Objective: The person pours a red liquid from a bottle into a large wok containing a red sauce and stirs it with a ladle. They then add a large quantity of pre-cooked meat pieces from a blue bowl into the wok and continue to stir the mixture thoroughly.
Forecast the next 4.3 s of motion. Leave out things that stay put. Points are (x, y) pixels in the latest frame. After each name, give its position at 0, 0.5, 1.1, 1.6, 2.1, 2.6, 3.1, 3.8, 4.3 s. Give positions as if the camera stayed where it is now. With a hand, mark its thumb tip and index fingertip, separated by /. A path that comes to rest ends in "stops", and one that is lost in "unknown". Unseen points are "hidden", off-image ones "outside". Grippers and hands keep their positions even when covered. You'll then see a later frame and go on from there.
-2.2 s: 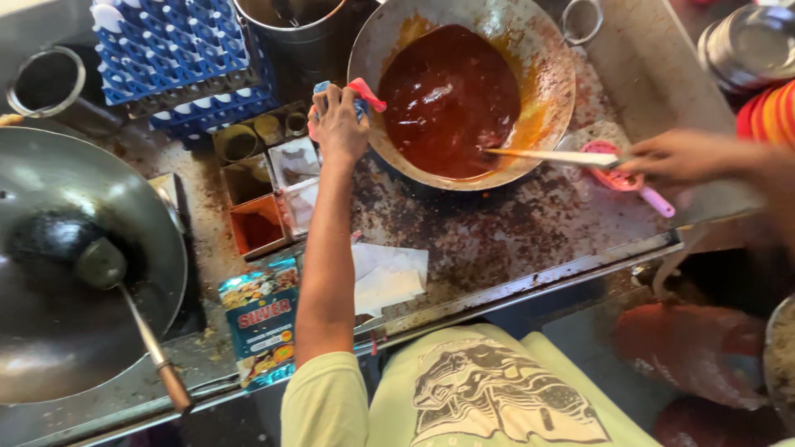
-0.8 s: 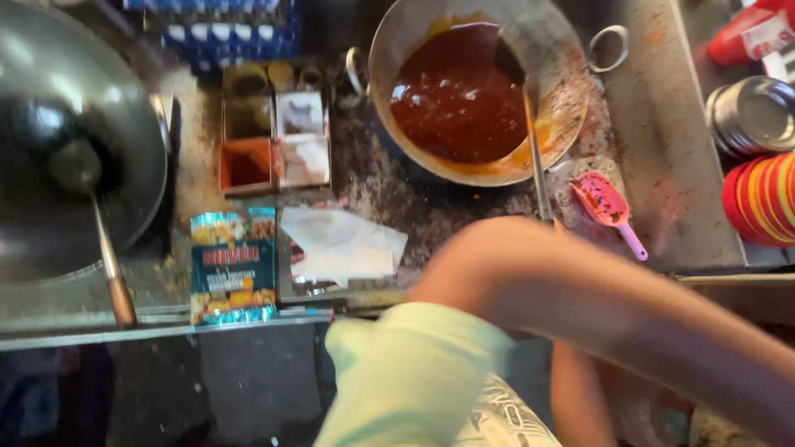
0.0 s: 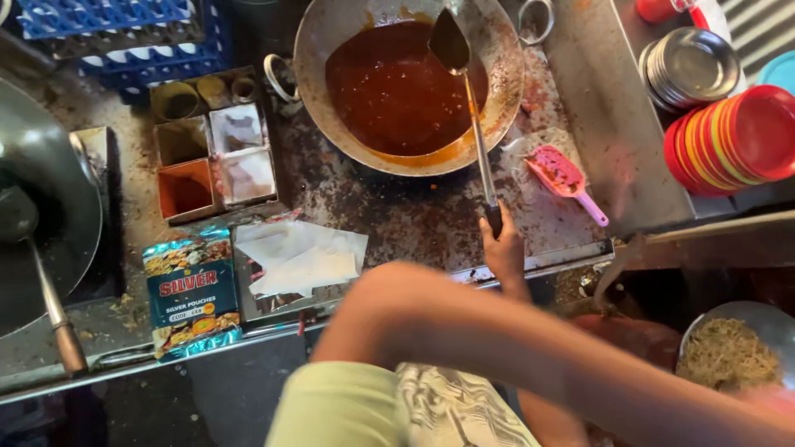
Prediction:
long metal ladle with black handle: (476, 124) (460, 130) (435, 147) (433, 147) (429, 175) (418, 170) (373, 220) stops
blue and red cloth: hidden (371, 253) (355, 264) stops
left hand: (650, 436)/(717, 438) (383, 265)/(376, 241) (369, 253)/(366, 237) (361, 248)/(360, 234) (338, 230)/(338, 216) (316, 206)/(311, 190) (210, 157)/(234, 121) (165, 161)/(197, 101) (162, 164)/(199, 100)
right hand: (479, 222)/(496, 202) (472, 227)/(475, 238) (448, 250)/(446, 259) (447, 247)/(447, 258) (459, 256)/(449, 272) (465, 268)/(459, 286) (450, 307)/(454, 311) (445, 303)/(456, 290) (449, 301)/(460, 284)

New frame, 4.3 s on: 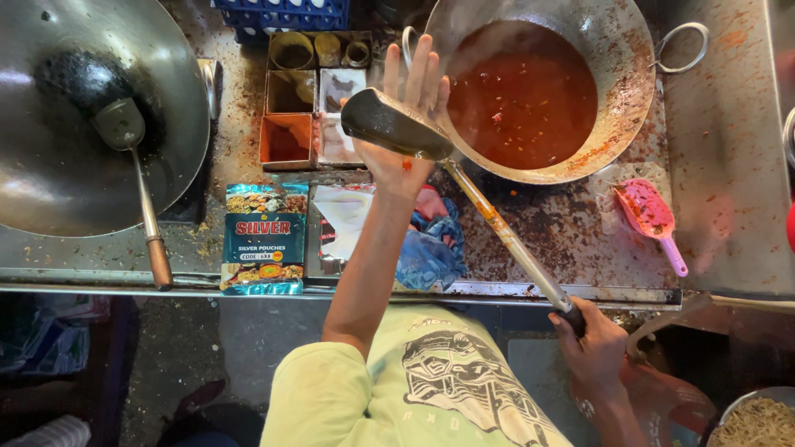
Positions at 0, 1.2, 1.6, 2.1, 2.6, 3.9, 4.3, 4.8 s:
long metal ladle with black handle: (486, 209) (588, 169) (612, 181) (627, 151) (589, 159) (520, 117) stops
blue and red cloth: (431, 242) (431, 242) (431, 242) (431, 242) (434, 232) (325, 210) stops
small metal spice spoon: hidden hidden hidden hidden hidden (337, 100) (325, 90) (315, 157)
left hand: (341, 100)/(391, 44) (360, 106)/(425, 54) (579, 250)/(712, 314) (617, 327)/(631, 312) (423, 252)/(426, 229) (299, 206)/(297, 189) (302, 211)/(300, 193) (304, 212)/(301, 194)
right hand: (552, 313)/(567, 300) (593, 314)/(563, 314) (596, 300)/(571, 306) (633, 245)/(656, 223) (641, 208)/(644, 189) (343, 101)/(352, 95) (335, 107)/(326, 100) (328, 152)/(327, 155)

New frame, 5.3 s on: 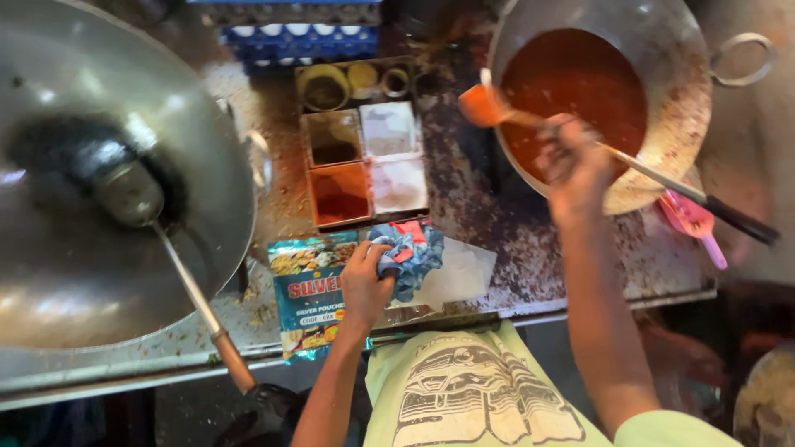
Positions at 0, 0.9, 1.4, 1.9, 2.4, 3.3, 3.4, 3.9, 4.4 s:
blue and red cloth: (409, 252) (419, 258) (423, 261) (418, 257) (400, 257) (443, 264) (427, 259) (400, 249) (426, 259)
small metal spice spoon: (512, 114) (417, 192) (550, 118) (379, 142) (353, 138) (398, 104) (351, 98) (338, 101) (408, 70)
left hand: (389, 266)/(388, 248) (398, 272)/(398, 253) (403, 271)/(403, 253) (394, 266)/(391, 247) (380, 273)/(376, 254) (404, 269)/(409, 250) (395, 270)/(398, 252) (372, 264)/(372, 248) (384, 270)/(388, 249)
right hand: (567, 127)/(556, 124) (430, 192)/(429, 189) (610, 140)/(603, 139) (405, 150)/(400, 144) (378, 131)/(375, 129) (426, 111)/(423, 106) (371, 101)/(368, 96) (340, 105)/(335, 102) (469, 90)/(460, 85)

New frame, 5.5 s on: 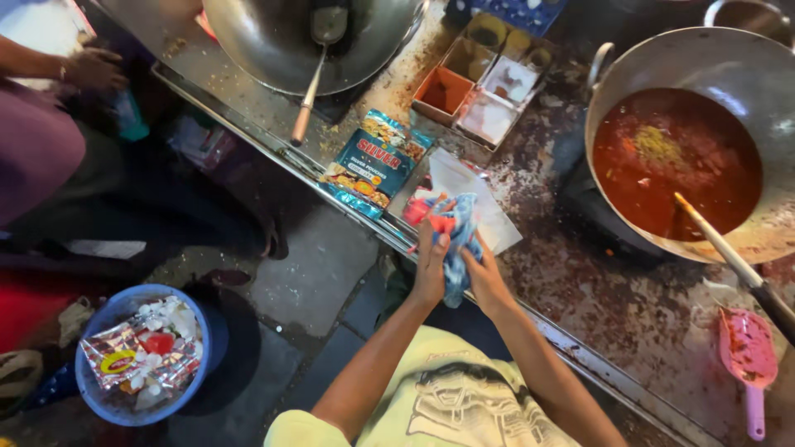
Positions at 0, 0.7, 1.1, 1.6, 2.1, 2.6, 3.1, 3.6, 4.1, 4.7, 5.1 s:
long metal ladle with black handle: (714, 238) (714, 238) (723, 253) (724, 245) (726, 242) (755, 255) (750, 274) outside (719, 215) (749, 203) outside
blue and red cloth: (450, 236) (509, 243) (513, 241) (497, 233) (491, 219) (525, 118) (619, 50) (612, 58) (608, 61) stops
left hand: (442, 236)/(445, 212) (528, 228)/(526, 210) (517, 213)/(508, 186) (500, 205)/(499, 188) (491, 193)/(481, 176) (541, 95)/(529, 83) (643, 38)/(651, 7) (630, 50)/(643, 23) (628, 50)/(637, 26) (622, 54)/(641, 33) (635, 57)/(645, 34)
right hand: (457, 250)/(461, 226) (532, 284)/(542, 248) (730, 300)/(748, 291) (733, 300)/(746, 293) (740, 302)/(753, 293) (775, 314)/(785, 300) outside outside outside (778, 293)/(773, 252) outside

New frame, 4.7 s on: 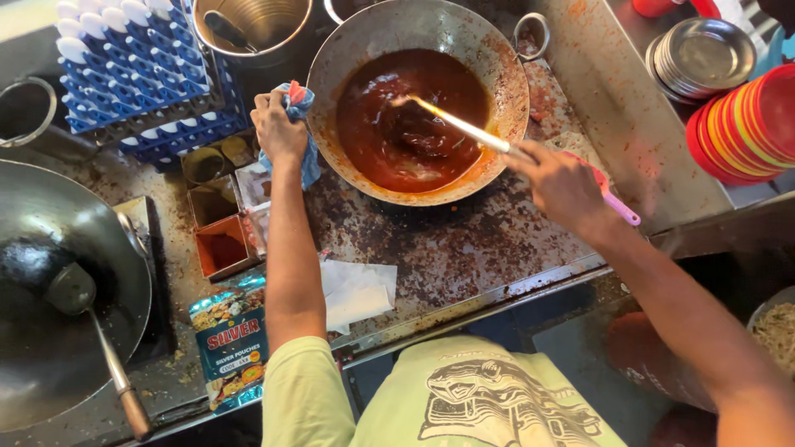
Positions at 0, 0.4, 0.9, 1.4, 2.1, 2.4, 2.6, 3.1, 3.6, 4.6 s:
long metal ladle with black handle: (466, 128) (500, 60) (503, 171) (443, 164) stops
blue and red cloth: (294, 124) (298, 126) (304, 133) (398, 277) (394, 271) stops
left hand: (292, 117)/(286, 96) (302, 111)/(289, 95) (300, 102)/(296, 104) (385, 260)/(359, 240) (356, 346)/(346, 339) (340, 333)/(333, 330) (307, 335)/(316, 323) (342, 325)/(342, 321) (424, 324)/(420, 324) outside
right hand: (535, 177)/(505, 159) (560, 110)/(558, 88) (561, 201)/(550, 182) (441, 275)/(434, 257) (380, 348)/(360, 304) (382, 347)/(362, 307) (381, 345)/(364, 306) (379, 349)/(361, 308) (424, 315)/(421, 271) outside

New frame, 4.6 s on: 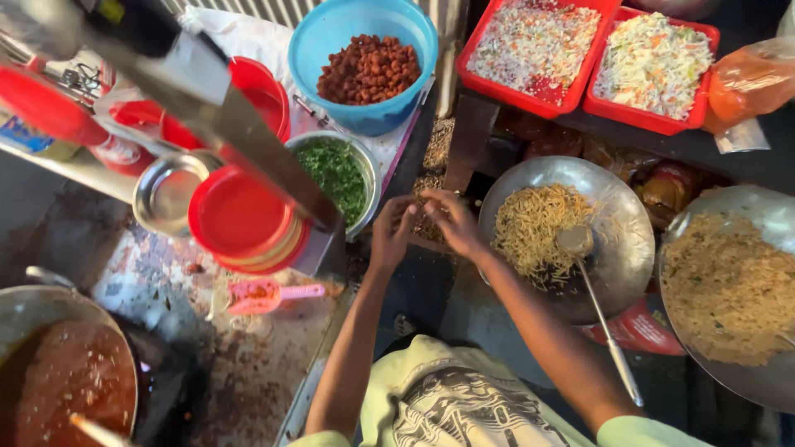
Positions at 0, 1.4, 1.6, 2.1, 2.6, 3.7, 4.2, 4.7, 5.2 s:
large blue plastic bowl: (363, 60) (417, 28) (490, 20) (585, 176) (361, 362) outside outside outside outside
pile of fried meat pieces: (368, 70) (412, 49) (471, 35) (552, 199) (365, 375) outside outside outside outside
left hand: (412, 209)/(414, 202) (339, 76)/(317, 49) (382, 82)/(355, 48) (501, 210)/(444, 147) outside outside outside outside outside
right hand: (428, 209)/(424, 195) (527, 47)/(513, 39) (627, 27)/(609, 11) (692, 193)/(674, 179) (471, 237)/(455, 250) outside outside outside outside

